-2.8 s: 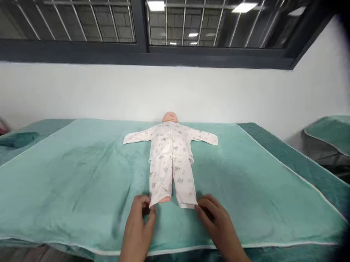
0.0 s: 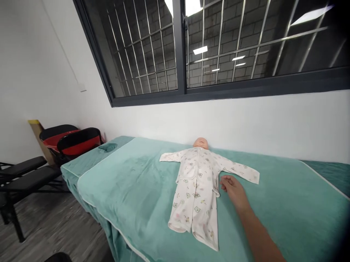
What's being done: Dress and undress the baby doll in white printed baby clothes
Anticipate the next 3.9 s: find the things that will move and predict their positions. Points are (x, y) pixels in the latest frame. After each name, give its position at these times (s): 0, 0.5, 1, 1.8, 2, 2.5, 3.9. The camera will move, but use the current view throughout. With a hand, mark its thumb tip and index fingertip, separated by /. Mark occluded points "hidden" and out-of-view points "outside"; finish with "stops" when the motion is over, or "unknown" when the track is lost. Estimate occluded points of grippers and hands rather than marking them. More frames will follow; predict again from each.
white baby shirt with teal print: hidden hidden (144, 204) (258, 183) (267, 205) (267, 199) (267, 199)
right hand: (221, 178)/(221, 178) (221, 179)/(221, 180) (205, 206)/(196, 183) (263, 186)/(268, 173) (276, 206)/(277, 196) (201, 148)/(202, 150) (199, 153)/(200, 156)

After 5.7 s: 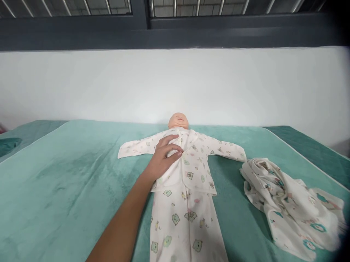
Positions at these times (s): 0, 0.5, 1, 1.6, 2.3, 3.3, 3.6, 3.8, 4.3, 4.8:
white baby shirt with green print: (186, 162) (186, 162) (186, 162) (187, 160) (187, 158) (150, 171) (147, 165) (147, 167) (148, 166) (150, 167)
left hand: (181, 152)/(184, 153) (181, 152)/(184, 153) (181, 152)/(184, 152) (183, 152)/(183, 155) (183, 152)/(181, 153) (159, 142)/(163, 134) (144, 140)/(146, 138) stops

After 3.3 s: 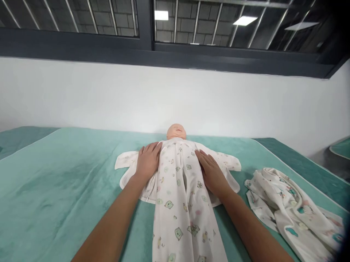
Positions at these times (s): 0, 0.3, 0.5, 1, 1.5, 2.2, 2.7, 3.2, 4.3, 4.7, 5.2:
baby doll: (176, 136) (176, 136) (176, 136) (177, 139) (180, 140) (185, 140) (181, 141) (181, 141) (173, 140) (166, 138) (180, 167)
white baby shirt with green print: (150, 182) (147, 176) (145, 179) (146, 178) (148, 179) (152, 180) (154, 179) (219, 178) (222, 169) (217, 167) (227, 175)
left hand: (159, 152)/(164, 143) (144, 150)/(145, 148) (144, 151)/(146, 149) (145, 152)/(146, 151) (145, 151)/(147, 149) (150, 156)/(148, 143) (149, 158)/(150, 150) (159, 152)/(164, 145) (204, 153)/(205, 149) (196, 139)/(198, 137) (185, 140)/(184, 138)
right hand: (201, 165)/(193, 152) (203, 163)/(202, 150) (202, 158)/(201, 149) (149, 154)/(148, 148) (148, 157)/(152, 148) (154, 152)/(158, 147) (196, 140)/(194, 137) (212, 148)/(209, 144) (216, 148)/(212, 145) (219, 148)/(217, 142) (213, 145)/(210, 140)

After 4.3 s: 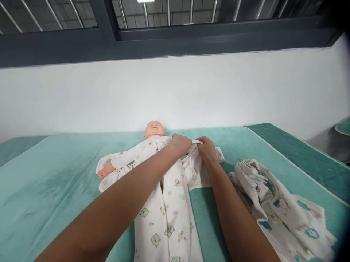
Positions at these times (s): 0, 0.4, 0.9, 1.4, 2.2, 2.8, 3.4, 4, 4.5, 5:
baby doll: (156, 140) (145, 139) (158, 169) stops
white baby shirt with green print: (197, 169) (192, 168) (195, 178) stops
white baby pants with green print: (166, 211) (166, 211) (166, 211) (159, 208) (163, 231) (166, 242) (162, 250) (160, 259) outside outside
left hand: (185, 151)/(187, 146) (173, 138)/(176, 135) (157, 142)/(158, 139) (147, 156)/(145, 150) (134, 168)/(127, 183) (133, 205)/(128, 204) (139, 225)/(134, 207) (131, 237)/(128, 222) outside/(132, 261) unknown
right hand: (199, 144)/(195, 141) (201, 144)/(200, 138) (192, 142)/(191, 137) (161, 153)/(160, 147) (167, 162)/(180, 169) (173, 198)/(185, 197) (170, 236)/(176, 211) (171, 239)/(181, 244) outside unknown

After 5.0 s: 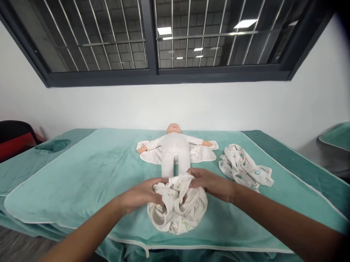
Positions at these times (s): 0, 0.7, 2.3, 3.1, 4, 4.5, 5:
baby doll: (175, 148) (175, 148) (121, 145) stops
white baby shirt with green print: (201, 153) (201, 153) (201, 153) (187, 154) (84, 253) hidden hidden
white baby pants with green print: (177, 204) (149, 160) (140, 171) (151, 173) outside hidden hidden
left hand: (167, 202)/(173, 184) (131, 119)/(126, 114) (115, 142)/(119, 148) (157, 153)/(162, 144) outside/(71, 260) unknown
right hand: (188, 187)/(187, 182) (122, 118)/(131, 122) unknown

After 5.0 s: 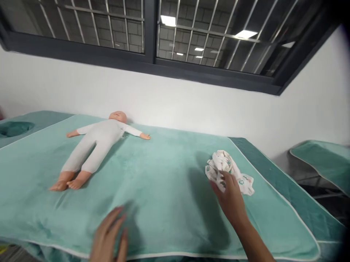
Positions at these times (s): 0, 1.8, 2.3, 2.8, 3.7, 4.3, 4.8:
white baby shirt with teal print: (225, 169) (150, 166) (138, 181) (138, 182) (161, 156) (172, 167) (170, 166)
white baby pants with teal print: hidden (223, 204) (239, 186) stops
left hand: (126, 232)/(126, 216) (142, 127)/(141, 132) (134, 162)/(139, 161) (136, 161)/(142, 163) (144, 131)/(150, 129) (144, 140)/(142, 142) (154, 145)/(154, 142)
right hand: (212, 181)/(217, 172) (205, 190)/(200, 177) (220, 177)/(208, 169) (201, 185)/(200, 176) (193, 140)/(186, 138) (210, 148)/(206, 148) (193, 148)/(189, 144)

